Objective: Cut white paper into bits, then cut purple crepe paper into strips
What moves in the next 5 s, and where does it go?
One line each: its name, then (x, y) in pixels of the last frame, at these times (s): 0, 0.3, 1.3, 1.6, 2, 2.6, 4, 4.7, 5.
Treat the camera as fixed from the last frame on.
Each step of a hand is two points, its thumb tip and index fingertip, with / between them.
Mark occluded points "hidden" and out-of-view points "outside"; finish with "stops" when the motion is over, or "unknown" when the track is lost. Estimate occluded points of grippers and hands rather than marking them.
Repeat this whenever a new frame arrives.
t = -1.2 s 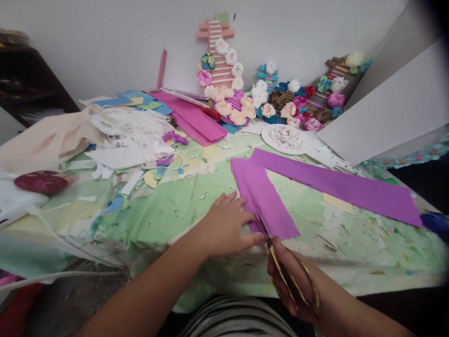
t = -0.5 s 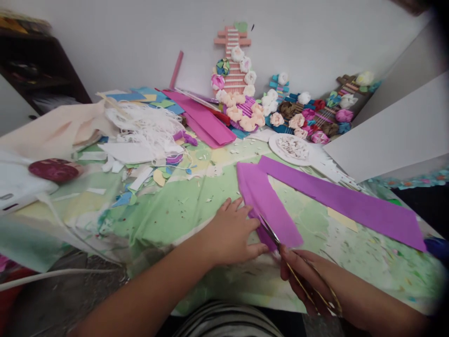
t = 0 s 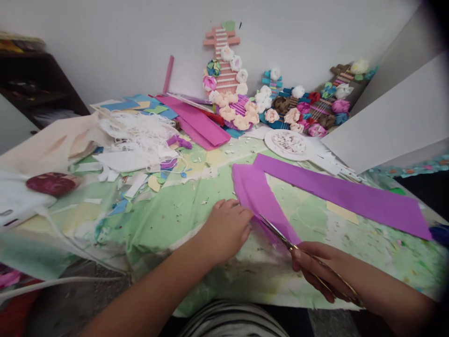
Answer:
gold-handled scissors: (298, 253) (295, 248) (284, 258) (276, 255) (261, 261) (243, 271) (256, 259) (260, 257) (263, 262)
short purple crepe paper piece: (263, 206) (262, 205) (267, 206) (267, 207) (261, 204) (246, 223) (251, 214) stops
left hand: (253, 228)/(252, 221) (254, 224)/(254, 218) (255, 230)/(255, 229) (254, 234)/(256, 231) (237, 232)/(244, 234) (237, 231)/(226, 212) (254, 224)/(250, 218) (258, 227)/(255, 222) (254, 216)/(251, 219)
right hand: (291, 249)/(298, 273) (294, 245)/(297, 273) (283, 243)/(277, 274) (278, 244)/(264, 270) (263, 260)/(248, 284) (231, 277)/(222, 282) (254, 269)/(238, 283) (269, 266)/(246, 285) (273, 272)/(247, 294)

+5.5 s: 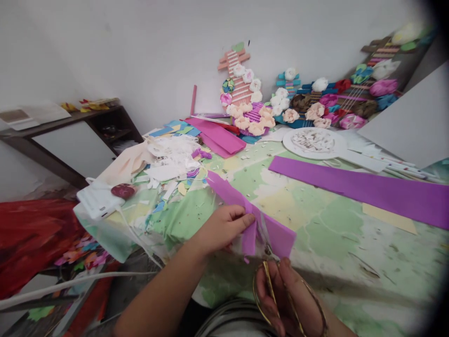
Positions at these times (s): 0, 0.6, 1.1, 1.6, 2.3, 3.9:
gold-handled scissors: (272, 263) (299, 239) (278, 242) (282, 244) (307, 247) (317, 299)
short purple crepe paper piece: (251, 214) (237, 224) (236, 226) (238, 224) (256, 213) (273, 225)
left hand: (254, 218)/(247, 230) (235, 216)/(234, 215) (234, 214)/(236, 218) (239, 212)/(238, 211) (295, 270)/(281, 248) (302, 295)/(299, 257)
right hand: (280, 260)/(260, 296) (296, 266)/(310, 248) (270, 259)/(299, 260) (276, 258)/(299, 267) (300, 252)/(315, 272) (320, 290)/(293, 323)

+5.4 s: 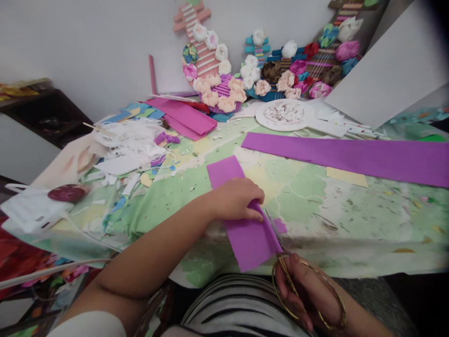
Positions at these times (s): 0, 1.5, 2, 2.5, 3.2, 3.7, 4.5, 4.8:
gold-handled scissors: (288, 260) hidden hidden hidden (289, 260) (291, 266) (281, 260) (277, 253)
left hand: (265, 220)/(260, 207) (260, 217)/(260, 205) (258, 217)/(258, 206) (257, 214)/(255, 208) (257, 217)/(257, 208) (258, 220)/(254, 208) (247, 222)/(257, 208) (246, 205)/(253, 187)

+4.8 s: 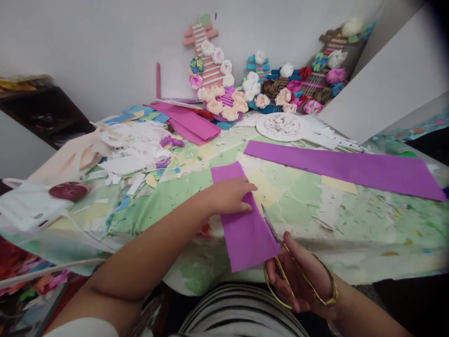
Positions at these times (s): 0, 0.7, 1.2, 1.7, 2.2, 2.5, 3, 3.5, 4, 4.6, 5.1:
gold-handled scissors: (282, 251) (283, 251) (377, 261) (309, 209) (273, 181) (271, 182) (243, 182) (234, 183) stops
short purple crepe paper piece: (244, 220) (243, 214) (255, 198) (229, 185) (208, 202) (220, 201) (217, 202) (213, 203) stops
left hand: (252, 207)/(258, 190) (265, 237)/(254, 195) (242, 203)/(247, 198) (199, 189)/(200, 187) (159, 190)/(153, 178) (224, 177)/(219, 172) (218, 175)/(220, 177) stops
right hand: (280, 235)/(271, 280) (280, 246)/(272, 276) (394, 271)/(363, 296) unknown

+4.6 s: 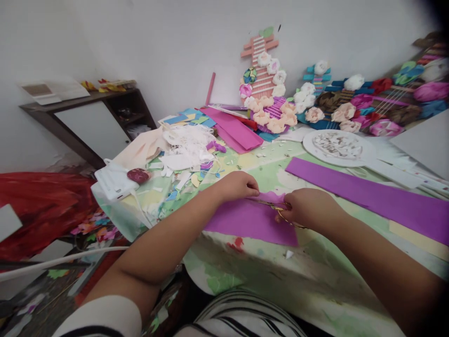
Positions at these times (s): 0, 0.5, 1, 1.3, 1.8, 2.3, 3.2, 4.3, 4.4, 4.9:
gold-handled scissors: (275, 207) (276, 205) (270, 206) (263, 205) (258, 204) (259, 203) (263, 199) (256, 199) stops
short purple crepe paper piece: (250, 220) (250, 219) (250, 220) (251, 221) (249, 221) (247, 219) (245, 214) (238, 212) stops
left hand: (257, 194)/(257, 195) (258, 193)/(258, 195) (259, 193)/(258, 194) (261, 195)/(260, 196) (259, 194)/(259, 197) (256, 192)/(256, 195) (237, 188)/(237, 190) (230, 188)/(229, 192) (229, 188)/(228, 191) (230, 186)/(225, 192)
right hand: (281, 212)/(293, 217) (277, 211)/(294, 214) (271, 215)/(288, 215) (262, 213)/(283, 216) (253, 210)/(278, 218) (256, 209)/(276, 216) (260, 210)/(281, 212) (252, 209)/(271, 211) stops

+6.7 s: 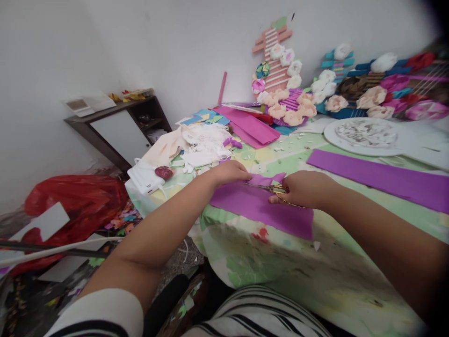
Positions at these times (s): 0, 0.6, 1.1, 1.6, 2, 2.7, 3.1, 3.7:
gold-handled scissors: (275, 188) (288, 186) (291, 188) (287, 184) (281, 182) (284, 182) (284, 183) (272, 182)
short purple crepe paper piece: (260, 204) (260, 199) (259, 196) stops
left hand: (253, 178)/(246, 184) (248, 174)/(245, 180) (249, 172)/(248, 177) (246, 171)/(245, 176) (245, 173)/(245, 177) (247, 171)/(245, 177) stops
right hand: (270, 200)/(294, 201) (287, 197)/(306, 196) (290, 197)/(303, 194) (286, 191)/(296, 189) (280, 193)/(290, 189) (282, 193)/(296, 193) (284, 195)/(297, 192) (271, 195)/(286, 191)

